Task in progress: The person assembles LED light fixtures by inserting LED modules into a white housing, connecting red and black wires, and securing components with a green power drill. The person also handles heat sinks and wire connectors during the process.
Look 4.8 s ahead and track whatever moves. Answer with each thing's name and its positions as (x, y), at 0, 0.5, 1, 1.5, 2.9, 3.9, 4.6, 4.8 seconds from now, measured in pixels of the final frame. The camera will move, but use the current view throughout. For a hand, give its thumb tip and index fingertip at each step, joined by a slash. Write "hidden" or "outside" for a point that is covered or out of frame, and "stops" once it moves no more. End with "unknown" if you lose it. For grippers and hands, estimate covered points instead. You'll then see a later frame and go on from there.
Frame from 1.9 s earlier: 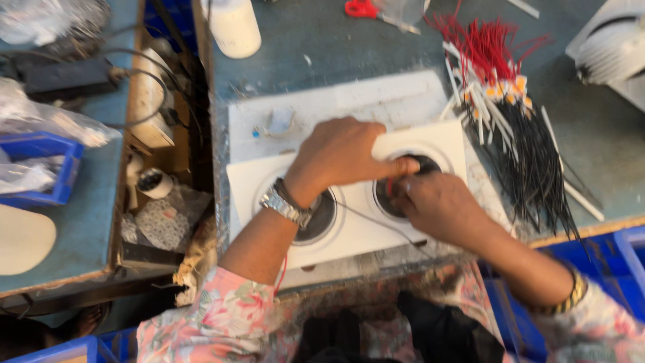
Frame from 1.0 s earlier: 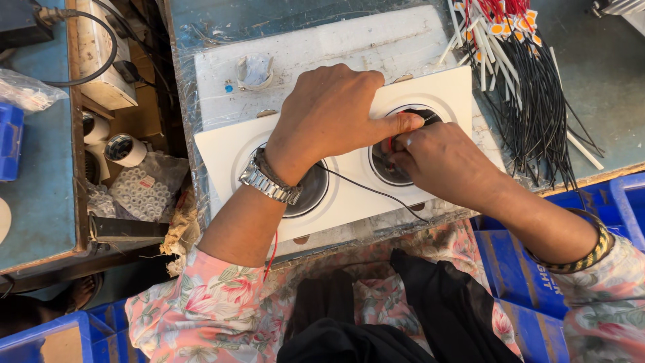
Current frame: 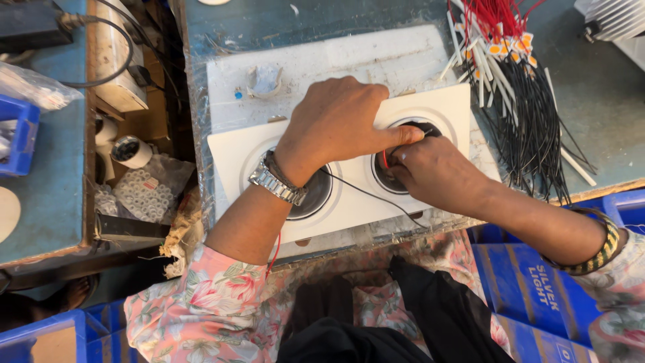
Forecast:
white twin-socket LED light housing: (343, 166) (349, 164) (350, 163) (349, 162) (341, 138) (339, 124) (343, 127) (345, 131)
left hand: (416, 138)/(371, 115) (414, 135)/(372, 111) (406, 134)/(362, 111) (402, 126)/(359, 109) (385, 91)/(343, 91) (373, 81)/(327, 89) (379, 84)/(333, 87) (385, 88)/(346, 83)
right hand: (395, 171)/(398, 171) (401, 165)/(396, 157) (397, 164)/(403, 161) (395, 175)/(402, 173) (487, 180)/(478, 173) (379, 226)/(390, 236) (398, 168)/(411, 177) (408, 221)/(420, 231)

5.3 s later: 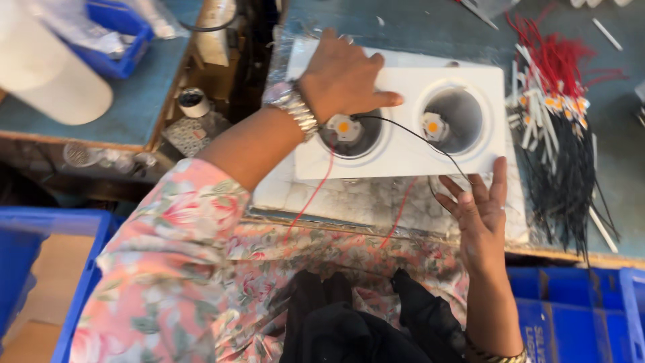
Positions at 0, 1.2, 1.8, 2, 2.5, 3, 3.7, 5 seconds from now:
white twin-socket LED light housing: (401, 121) (387, 141) (374, 128) (383, 133) (384, 145) (383, 148) (388, 149) (401, 143)
left hand: (398, 101)/(372, 70) (363, 142)/(337, 116) (327, 124)/(310, 117) (333, 127)/(316, 120) (344, 124)/(337, 121) (351, 137)/(343, 127) (354, 135)/(345, 127) (341, 130)/(343, 107)
right hand: (467, 197)/(500, 165) (348, 189)/(358, 171) (452, 217)/(449, 204) (440, 238)/(440, 226) (420, 190)/(427, 180) (369, 182)/(359, 173) (369, 188)/(366, 181) (366, 193)/(355, 186)

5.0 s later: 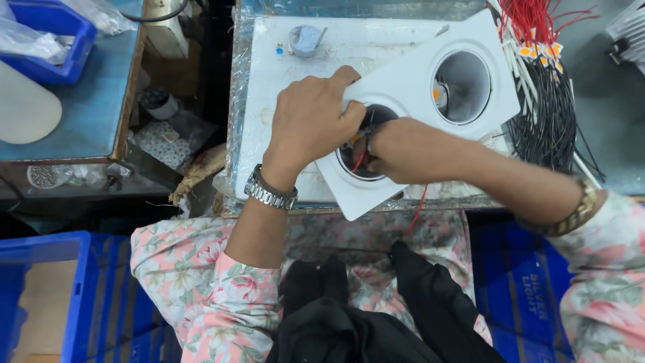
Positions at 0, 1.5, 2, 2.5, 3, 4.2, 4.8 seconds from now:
white twin-socket LED light housing: (415, 113) (396, 91) (395, 100) (417, 127) (415, 85) (395, 72) (395, 72)
left hand: (352, 104)/(351, 79) (319, 80)/(318, 70) (319, 87)/(317, 75) (387, 115)/(351, 80) (378, 69)/(349, 61) (348, 155)/(348, 155) (376, 156)/(379, 160)
right hand: (378, 168)/(366, 162) (395, 200)/(391, 189) (420, 224)/(421, 230) (417, 200)/(412, 191) (372, 157)/(364, 151) (374, 153)/(360, 159) (437, 262)/(420, 251)

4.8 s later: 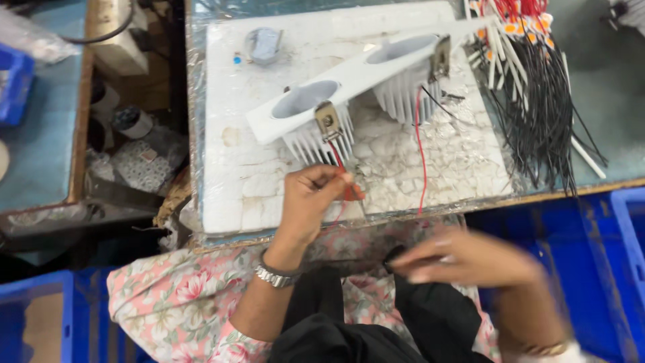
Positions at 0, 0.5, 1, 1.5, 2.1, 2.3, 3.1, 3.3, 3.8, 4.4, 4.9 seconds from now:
white twin-socket LED light housing: (361, 86) (361, 86) (361, 86) (361, 86) (361, 86) (361, 86) (361, 86) (361, 86) (361, 86) (348, 78) (336, 94)
thin white wire sleeve: (566, 79) (560, 61) (592, 111) (395, 223) (390, 223) (391, 215) (391, 205) (412, 207) (372, 152) (354, 149) (385, 152)
left hand: (345, 179)/(349, 181) (344, 173)/(348, 176) (336, 176)/(343, 172) (353, 208)/(354, 203) (365, 199)/(362, 194) (370, 203)/(365, 199) (373, 198)/(371, 197) (382, 186)/(389, 189) (345, 189)/(366, 176) (256, 99)/(271, 118) (318, 120)/(303, 144)
right hand: (422, 281)/(405, 269) (572, 57)/(586, 57) (590, 128)/(582, 124) (396, 227)/(388, 215) (391, 227)/(384, 215) (393, 221)/(389, 207) (395, 214)/(394, 203) (412, 213)/(415, 201) (361, 159)/(361, 149) (336, 162)/(344, 144) (354, 159)/(357, 148)

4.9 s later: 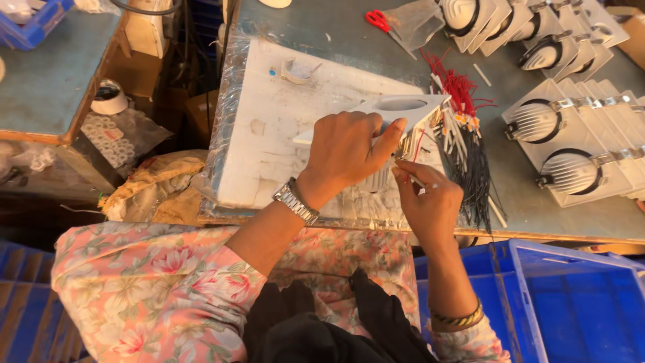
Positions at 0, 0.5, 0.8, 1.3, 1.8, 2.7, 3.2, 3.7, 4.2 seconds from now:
white twin-socket LED light housing: (383, 123) (383, 118) (390, 119) (412, 127) (400, 131) (402, 125) (416, 128) (407, 119) (405, 120)
thin white wire sleeve: (411, 175) (409, 172) (404, 179) (396, 189) (400, 185) (407, 180) (407, 180) (383, 159) hidden
left hand: (403, 125)/(370, 145) (398, 129)/(371, 144) (408, 148)/(380, 150) (403, 162)/(389, 154) (393, 191)/(377, 162) (401, 113)/(371, 121) (403, 118)/(393, 122) (373, 123)/(369, 122) (370, 125)/(364, 124)
right hand: (398, 170)/(401, 162) (398, 164)/(402, 165) (400, 168)/(395, 179) (396, 189)/(395, 187) (386, 181)/(378, 201) (368, 194)/(392, 158) (369, 184)/(374, 151) (399, 151)/(402, 139) (404, 150)/(406, 149)

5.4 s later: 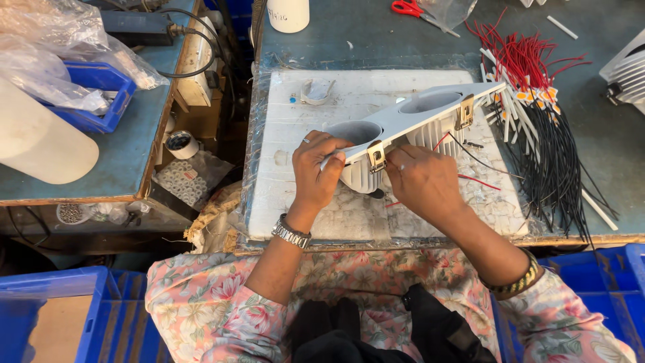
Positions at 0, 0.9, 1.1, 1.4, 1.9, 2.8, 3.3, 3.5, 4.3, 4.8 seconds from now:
white twin-socket LED light housing: (398, 126) (415, 139) (409, 151) (410, 160) (418, 166) (424, 156) (421, 158) (416, 157) (413, 154) (419, 153)
thin white wire sleeve: hidden (399, 194) hidden hidden hidden (393, 237) (417, 222) (410, 227) stops
left hand: (344, 154)/(349, 147) (372, 196)/(356, 168) (359, 227)/(341, 187) (355, 246)/(338, 198) (375, 167)/(368, 171) (363, 176)/(355, 185) (369, 177)/(364, 184) (371, 175)/(365, 180) (370, 171)/(365, 177) (371, 167)/(365, 176)
right hand: (389, 161)/(394, 162) (383, 190)/(379, 169) (396, 210)/(390, 190) (397, 220)/(393, 205) (397, 217)/(394, 206) (426, 270)/(423, 271) (433, 234)/(436, 227) (430, 234)/(429, 221) (436, 254)/(442, 257) (440, 255)/(440, 256)

